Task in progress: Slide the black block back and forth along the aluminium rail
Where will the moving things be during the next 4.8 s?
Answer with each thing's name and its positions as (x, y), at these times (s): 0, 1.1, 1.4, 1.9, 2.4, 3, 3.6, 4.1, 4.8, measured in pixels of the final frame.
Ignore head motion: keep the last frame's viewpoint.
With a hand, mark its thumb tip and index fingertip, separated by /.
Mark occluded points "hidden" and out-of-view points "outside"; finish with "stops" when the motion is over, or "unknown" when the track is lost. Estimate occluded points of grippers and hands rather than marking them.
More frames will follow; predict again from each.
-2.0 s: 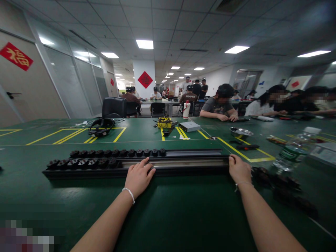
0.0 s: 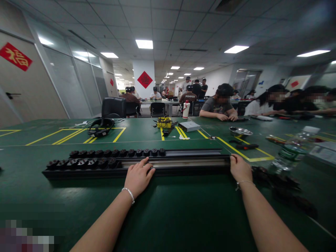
right hand: (232, 157)/(231, 156) (234, 157)/(233, 156) (234, 157)/(234, 156) (234, 157)/(234, 156) (235, 157)/(236, 156) (236, 157)/(236, 156) (237, 157)/(237, 156) (239, 158)/(240, 157) (240, 158)/(241, 157)

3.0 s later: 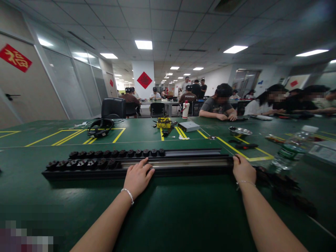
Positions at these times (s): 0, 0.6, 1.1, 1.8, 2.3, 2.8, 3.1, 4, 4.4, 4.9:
right hand: (235, 157)/(235, 155) (236, 157)/(237, 156) (238, 158)/(239, 157) (239, 158)/(240, 156) (241, 159)/(241, 157) (243, 160)/(243, 157) (244, 160)/(243, 157) (246, 160)/(246, 158) (247, 161)/(246, 159) (243, 162)/(247, 161)

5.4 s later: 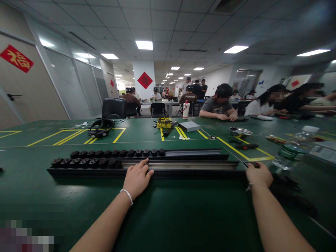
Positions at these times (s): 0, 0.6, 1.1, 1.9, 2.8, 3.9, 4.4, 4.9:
left hand: (152, 171)/(149, 174) (152, 171)/(149, 173) (152, 171)/(149, 173) (153, 169)/(150, 172) (128, 164)/(121, 158) (125, 168)/(117, 164) stops
right hand: (249, 164)/(253, 164) (250, 167)/(250, 165) (254, 168)/(252, 169) (193, 165)/(191, 160) (192, 167)/(195, 167) (194, 164)/(195, 168) stops

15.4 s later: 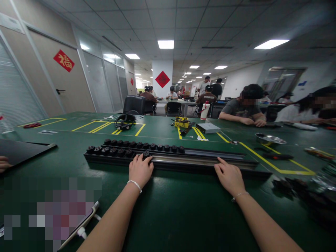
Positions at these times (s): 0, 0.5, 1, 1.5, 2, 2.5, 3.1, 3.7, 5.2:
right hand: (216, 166)/(216, 171) (215, 166)/(215, 170) (216, 166)/(215, 170) (216, 166)/(215, 170) (217, 166)/(217, 173) (213, 171)/(214, 169) (213, 170)/(214, 169) (212, 170)/(214, 170) (211, 171)/(211, 162)

